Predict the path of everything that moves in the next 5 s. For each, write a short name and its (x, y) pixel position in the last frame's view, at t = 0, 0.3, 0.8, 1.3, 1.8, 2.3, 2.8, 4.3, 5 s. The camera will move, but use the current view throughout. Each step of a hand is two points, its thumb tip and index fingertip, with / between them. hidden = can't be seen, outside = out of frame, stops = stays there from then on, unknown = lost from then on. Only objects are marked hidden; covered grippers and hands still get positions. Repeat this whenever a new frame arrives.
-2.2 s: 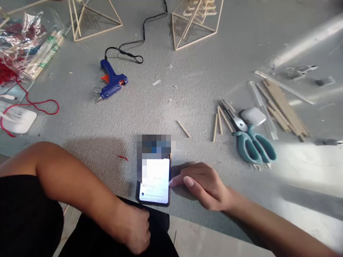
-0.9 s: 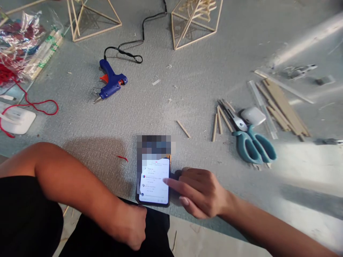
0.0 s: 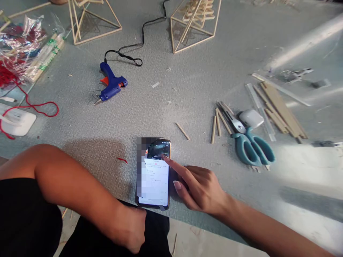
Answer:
left hand: (129, 233)/(124, 241) (127, 234)/(120, 241) (125, 234)/(119, 241) (126, 234)/(118, 241) (124, 232)/(119, 240) (124, 232)/(120, 240) (125, 232)/(120, 240) (121, 229)/(119, 237) (124, 229)/(120, 237)
right hand: (177, 181)/(166, 159) (178, 183)/(166, 166) stops

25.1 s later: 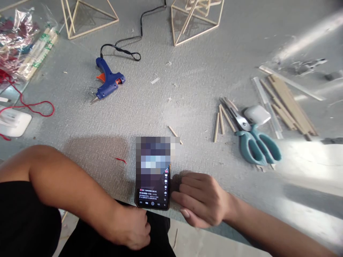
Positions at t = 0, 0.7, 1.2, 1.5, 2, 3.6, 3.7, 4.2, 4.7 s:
left hand: (140, 230)/(150, 226) (123, 230)/(149, 242) (138, 239)/(156, 248) (138, 239)/(156, 247) (135, 242)/(152, 246) (133, 238)/(150, 243) (133, 240)/(151, 248) (134, 241)/(151, 248) (138, 241)/(156, 250)
right hand: (181, 207)/(174, 203) (181, 212)/(167, 199) (182, 211)/(167, 198) (177, 208)/(159, 186) (177, 213)/(156, 186) (178, 208)/(157, 184) (177, 209)/(157, 184) (175, 197)/(160, 171) (178, 201)/(177, 202)

